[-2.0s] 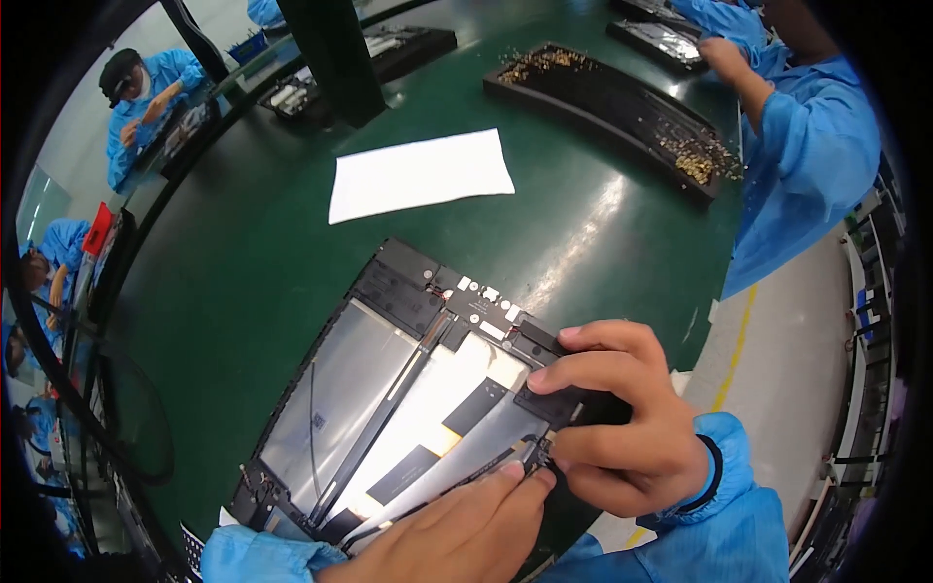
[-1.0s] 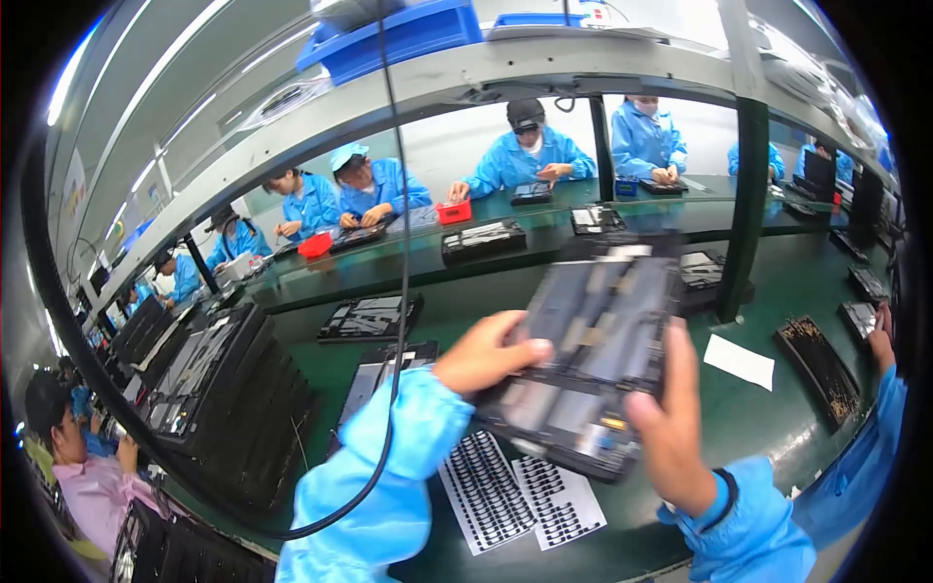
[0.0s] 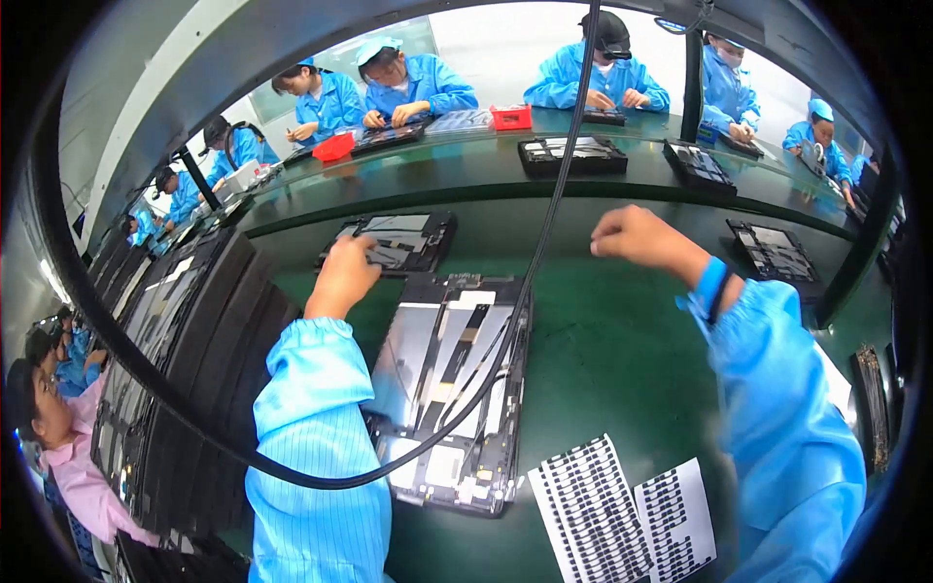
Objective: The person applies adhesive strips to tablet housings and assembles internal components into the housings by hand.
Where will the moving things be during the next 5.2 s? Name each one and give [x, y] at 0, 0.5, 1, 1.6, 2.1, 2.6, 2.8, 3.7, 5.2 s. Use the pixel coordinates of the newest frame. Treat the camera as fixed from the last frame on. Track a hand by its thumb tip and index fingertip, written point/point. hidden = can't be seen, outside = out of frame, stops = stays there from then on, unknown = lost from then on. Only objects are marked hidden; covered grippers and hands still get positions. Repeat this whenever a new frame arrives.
open black tablet housing: [391, 242] [391, 244] [392, 242] [436, 227] [482, 125] [778, 329] [791, 414] [775, 489] [767, 476]
left hand: [379, 276]/[373, 248] [415, 274]/[423, 258] [361, 256]/[318, 264] [418, 241]/[375, 226] [455, 144]/[361, 106] [717, 434]/[644, 296] [741, 525]/[709, 415] outside/[683, 564] [715, 581]/[736, 566]
right hand: [590, 255]/[595, 250] [518, 242]/[524, 242] [471, 246]/[480, 249] [483, 228]/[484, 226] [576, 123]/[569, 134] [889, 326]/[856, 312] [864, 424]/[851, 411] outside [773, 552]/[779, 550]

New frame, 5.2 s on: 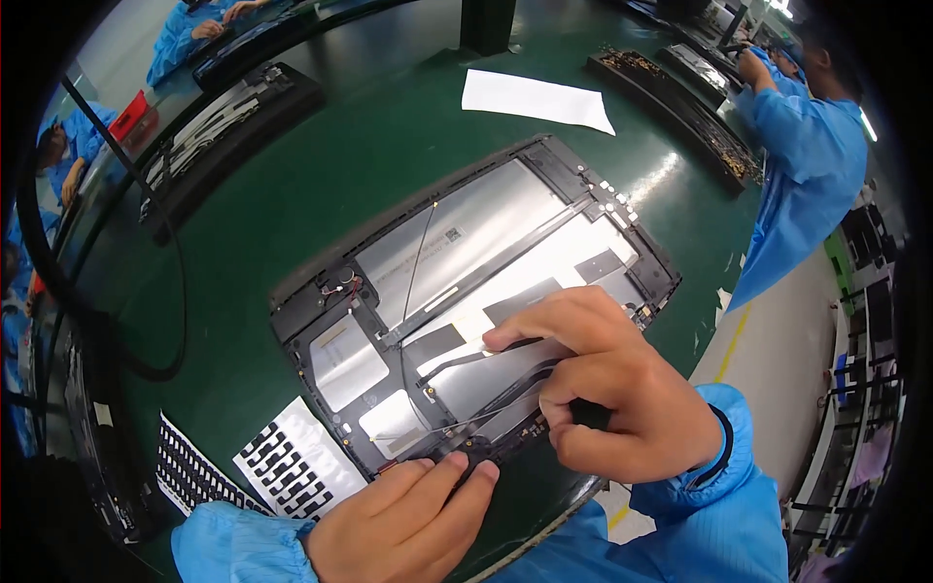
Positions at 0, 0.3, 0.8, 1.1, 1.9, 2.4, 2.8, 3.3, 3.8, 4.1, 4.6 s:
partly used white sheet of black adhesive strips: [299, 466] [299, 466] [299, 466] [299, 466] [317, 482] [339, 482] hidden hidden hidden hidden hidden
left hand: [456, 522]/[475, 494] [490, 521]/[513, 477] [489, 511]/[507, 470] [484, 505]/[503, 465] [372, 537]/[385, 514] [371, 544]/[388, 518] [562, 453]/[598, 406] [565, 434]/[586, 397] [595, 429]/[616, 371] [597, 429]/[618, 372] [587, 427]/[605, 378]
right hand: [569, 431]/[578, 426] [554, 429]/[577, 422] [563, 435]/[564, 420] [559, 421]/[551, 427] [412, 560]/[412, 552] outside [660, 323]/[664, 323] [640, 339]/[646, 334] [652, 341]/[658, 323] [647, 354]/[646, 337] [636, 347]/[643, 335]

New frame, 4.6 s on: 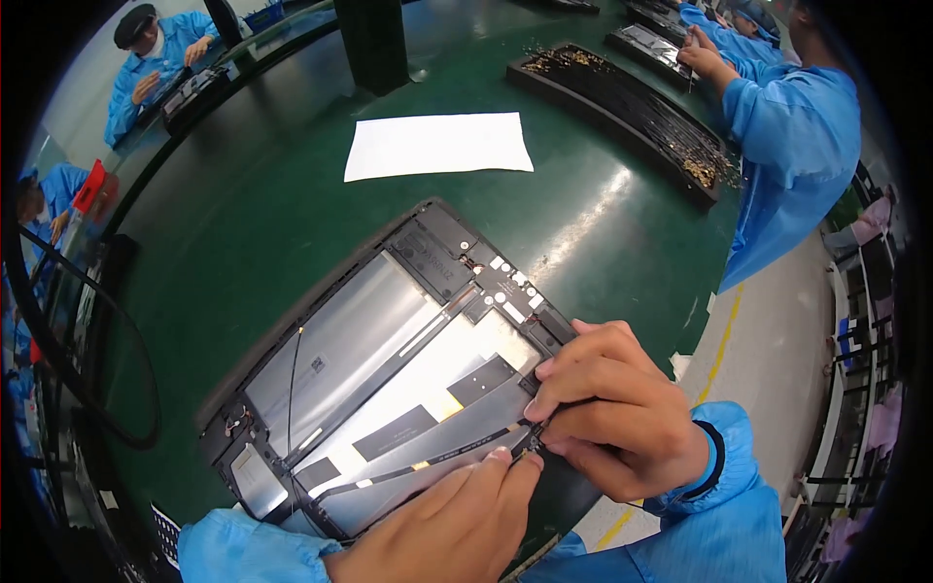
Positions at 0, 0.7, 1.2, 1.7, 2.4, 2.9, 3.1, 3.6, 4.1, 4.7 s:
open black tablet housing: [391, 379] [382, 376] [153, 376] [124, 477] [139, 490] [140, 496] [142, 494] [133, 497] [122, 468] [93, 500]
open black tablet housing: [106, 296] [106, 296] [106, 296] [106, 296] [106, 296] [75, 342] [77, 339] [109, 305] [112, 295] [99, 308]
left hand: [498, 530]/[515, 487] [293, 509]/[227, 451] [153, 581]/[116, 521] outside [134, 563]/[113, 533] [131, 571]/[116, 544] [127, 571]/[114, 543] [138, 578]/[118, 554] [112, 539]/[103, 526] [126, 358]/[108, 369]
right hand: [558, 445]/[560, 441] [522, 355]/[543, 295] [104, 212]/[122, 132] [71, 394]/[70, 377] [93, 436]/[89, 388] [126, 359]/[108, 333] [122, 359]/[97, 323] [148, 333]/[139, 289] [152, 331]/[142, 285] [148, 333]/[136, 300]

